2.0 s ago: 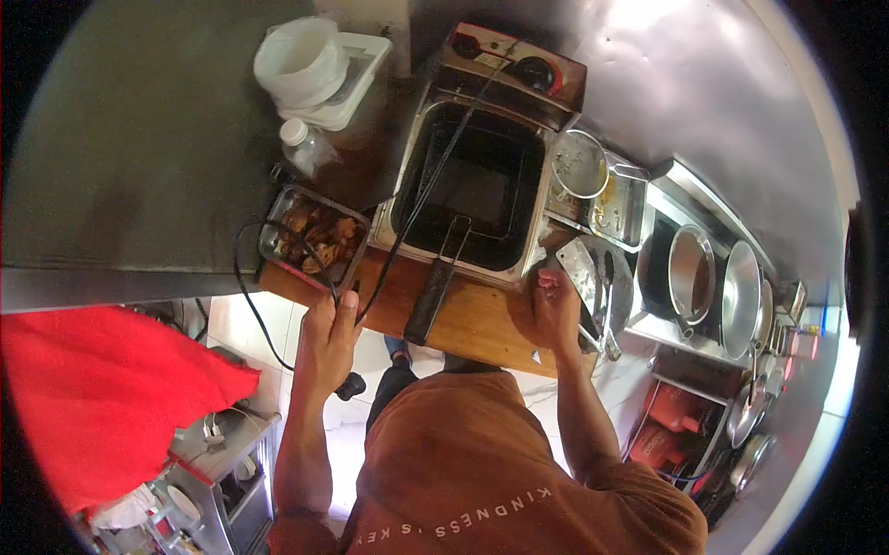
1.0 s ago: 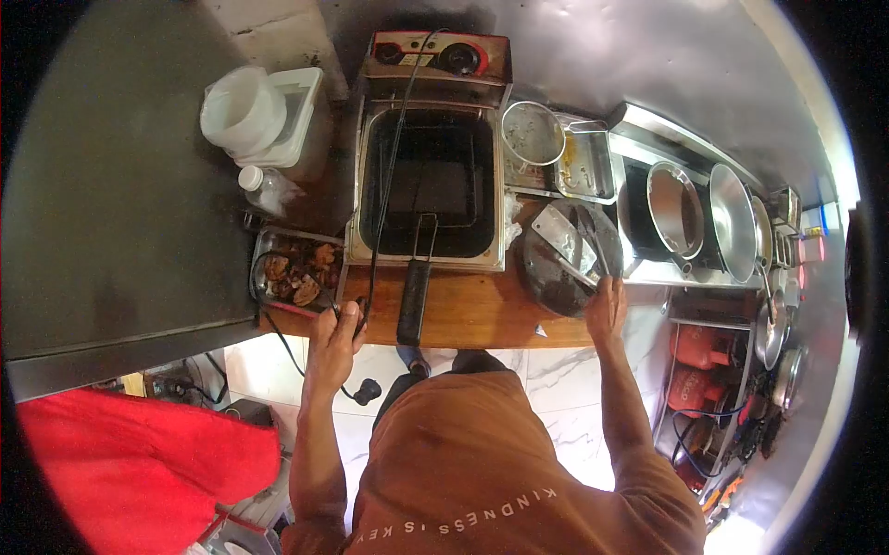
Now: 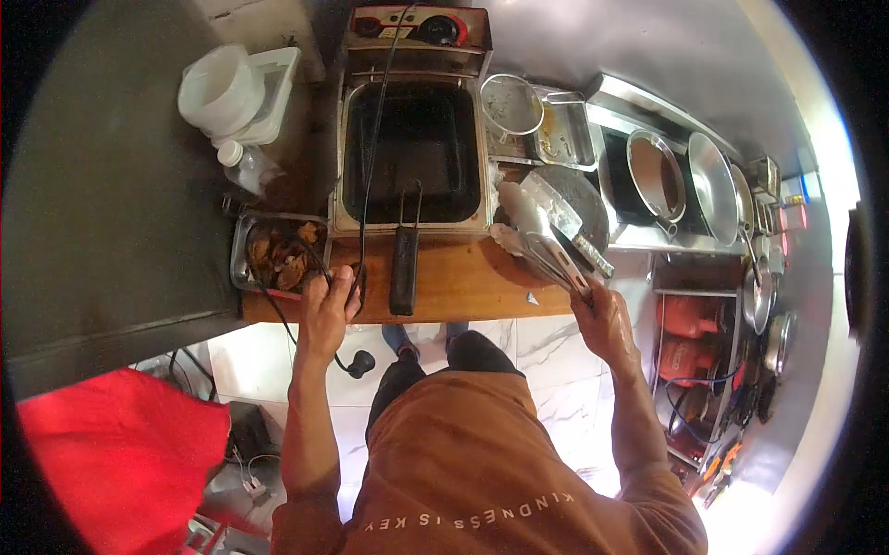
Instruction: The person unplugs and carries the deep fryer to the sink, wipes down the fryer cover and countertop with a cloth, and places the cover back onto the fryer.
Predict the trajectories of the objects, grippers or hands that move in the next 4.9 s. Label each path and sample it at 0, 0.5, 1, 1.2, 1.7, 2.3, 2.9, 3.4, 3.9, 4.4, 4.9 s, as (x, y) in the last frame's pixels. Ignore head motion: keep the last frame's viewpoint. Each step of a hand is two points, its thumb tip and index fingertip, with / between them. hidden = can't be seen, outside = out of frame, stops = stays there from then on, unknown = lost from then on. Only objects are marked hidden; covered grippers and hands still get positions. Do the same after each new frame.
electric deep fryer with basket: (413, 142) (413, 142) (413, 142) (413, 142) (413, 142) (413, 142) (413, 142) (414, 130) (414, 132) (412, 126) (413, 123)
black power cord with plug: (338, 277) (360, 280) (354, 264) (357, 252) (353, 243) (351, 244) (352, 240) (347, 235) (324, 232) (317, 214) (320, 204)
metal tongs: (542, 247) (551, 229) (538, 236) (537, 235) (531, 237) (582, 229) (552, 210) stops
left hand: (345, 265)/(352, 290) (373, 264)/(375, 281) (380, 257)/(374, 260) (385, 244)/(380, 248) (381, 224)/(377, 229) (377, 218)/(377, 228) (383, 215)/(386, 226) (384, 213)/(387, 224) (355, 223)/(357, 230) (347, 202)/(337, 210) (351, 200)/(340, 209)
right hand: (575, 296)/(576, 281) (579, 259)/(577, 254) (557, 255)/(546, 250) (556, 253)/(553, 262) (549, 255)/(542, 250) (603, 252)/(595, 252) (583, 244)/(592, 208) (482, 159)/(491, 163) (485, 161)/(492, 161) (480, 158)/(490, 162) (477, 142)/(491, 148)

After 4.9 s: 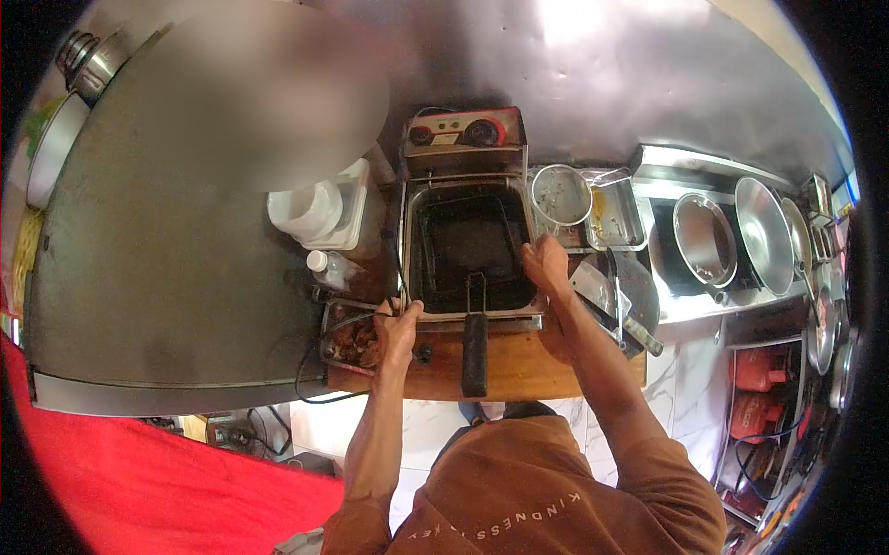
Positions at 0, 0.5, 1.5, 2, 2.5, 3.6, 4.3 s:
black power cord with plug: (393, 307) (394, 305) (398, 316) (400, 325) (399, 315) (394, 306) (387, 328)
left hand: (418, 303)/(410, 311) (415, 303)/(408, 308) (426, 317)/(422, 322) (428, 318)/(422, 318) (436, 299)/(418, 316) (433, 291)/(410, 312) (430, 306)/(416, 326)
right hand: (525, 245)/(539, 248) (524, 234)/(536, 238) (532, 234)/(541, 231) (537, 236)/(545, 235) (537, 238)/(544, 236) (546, 229)/(552, 227) (561, 220)/(566, 219)

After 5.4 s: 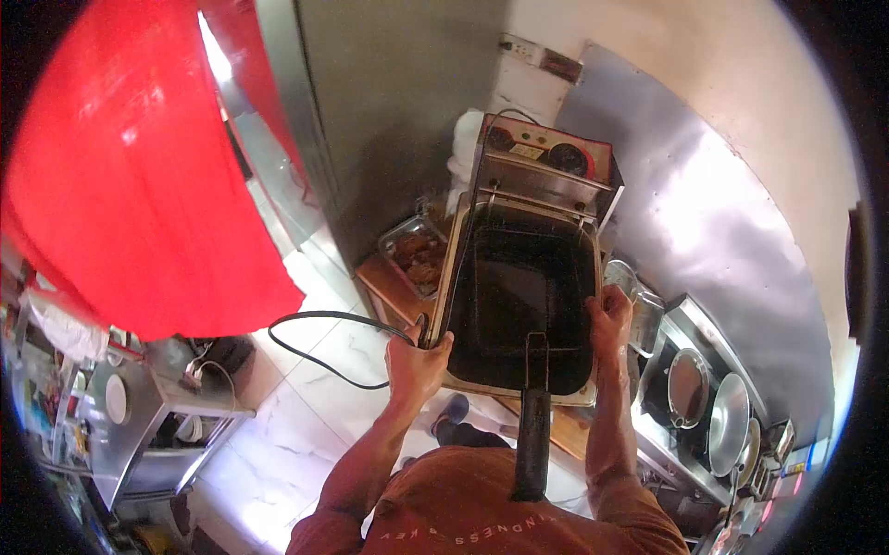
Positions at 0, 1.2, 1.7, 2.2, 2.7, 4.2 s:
electric deep fryer with basket: (525, 277) (273, 472) (211, 546) outside hidden hidden
black power cord with plug: (414, 330) (275, 539) outside outside outside hidden
left hand: (448, 333)/(436, 348) (285, 534)/(290, 537) outside outside outside unknown
right hand: (590, 301)/(594, 301) (342, 411)/(342, 405) (225, 472)/(226, 466) (149, 514)/(146, 508) (106, 522)/(105, 519) unknown

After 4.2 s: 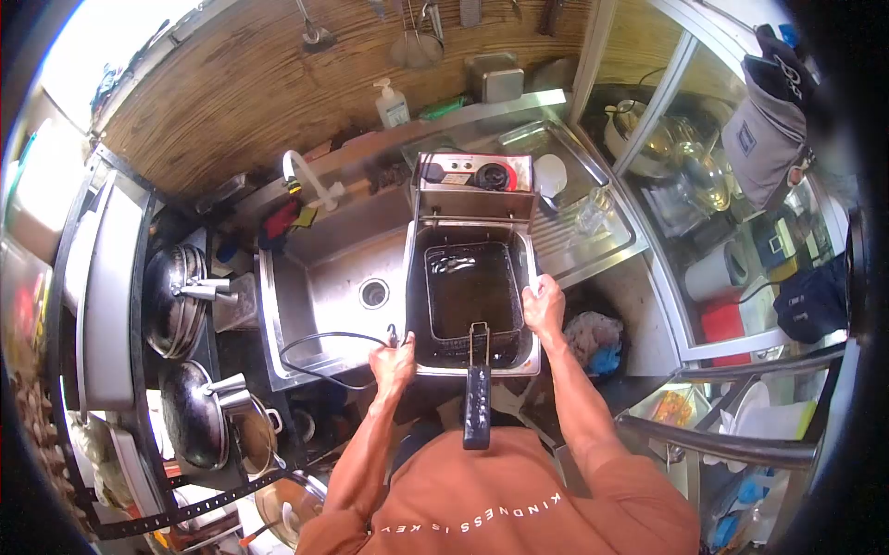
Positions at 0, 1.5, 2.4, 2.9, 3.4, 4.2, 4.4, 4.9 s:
electric deep fryer with basket: (472, 277) (491, 250) (495, 249) (491, 251) (497, 245) stops
black power cord with plug: (389, 339) (355, 365) (385, 350) stops
left hand: (410, 337)/(401, 344) (375, 358)/(371, 360) (447, 368)/(452, 369) (413, 406)/(411, 407) (426, 374)/(421, 361) (469, 295)/(464, 301) (481, 306)/(477, 305) (474, 375)/(465, 390)
right hand: (529, 289)/(536, 294) (543, 241)/(549, 240) (545, 242)/(551, 242) (542, 239)/(548, 236) (599, 288)/(609, 281) (484, 532)/(487, 532) (487, 545)/(488, 544) outside

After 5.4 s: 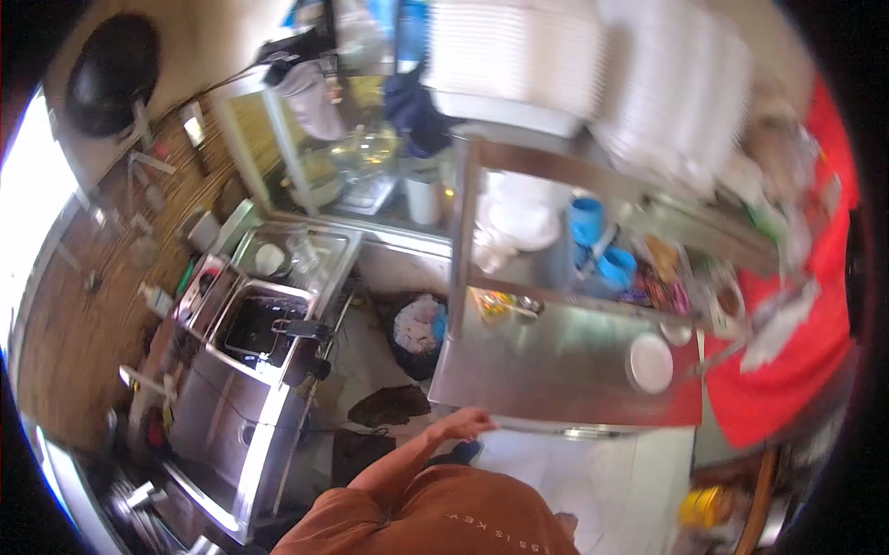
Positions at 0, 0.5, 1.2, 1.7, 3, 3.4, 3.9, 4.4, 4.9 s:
left hand: (497, 425)/(487, 427) (469, 414)/(456, 422) (291, 532)/(319, 519) outside outside outside outside outside outside
right hand: (548, 516)/(550, 517) (527, 444)/(530, 446) (406, 453)/(405, 446) (166, 491)/(157, 482) unknown

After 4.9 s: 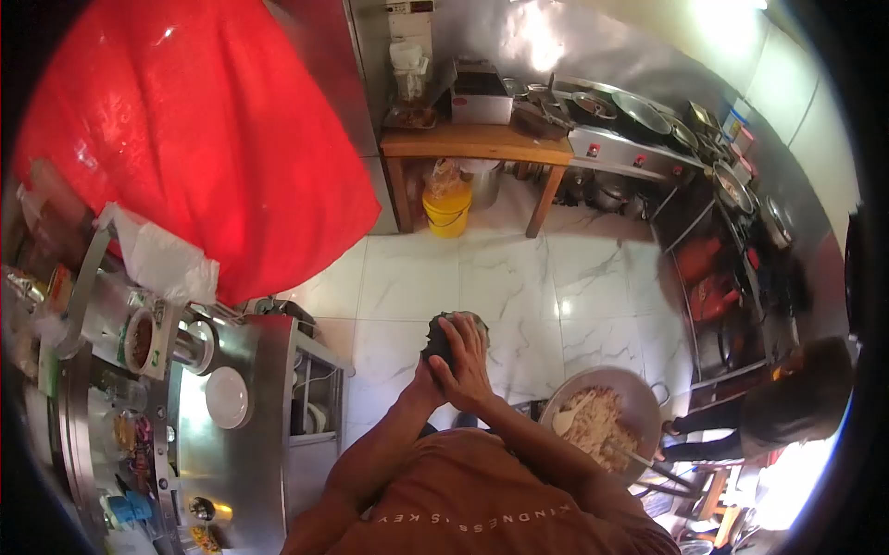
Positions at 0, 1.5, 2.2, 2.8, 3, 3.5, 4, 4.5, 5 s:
dark cleaning cloth: (453, 337) (514, 101) (516, 99) (508, 96) (508, 95) (488, 82) (480, 95) (520, 83) (501, 83)
flat metal fryer cover: hidden (455, 62) (435, 58) stops
left hand: (437, 334)/(460, 320) (463, 78)/(454, 69) (430, 69)/(428, 64) (421, 67)/(421, 63) (423, 66)/(422, 63) (444, 67)/(440, 65) (454, 96)/(448, 98) (455, 90)/(447, 90) (454, 89)/(447, 87)
right hand: (436, 358)/(450, 322) (515, 93)/(514, 101) (520, 91)/(518, 99) (511, 89)/(510, 96) (511, 90)/(510, 95) (487, 90)/(488, 77) (482, 105)/(476, 91) (520, 84)/(523, 83) (503, 88)/(505, 80)

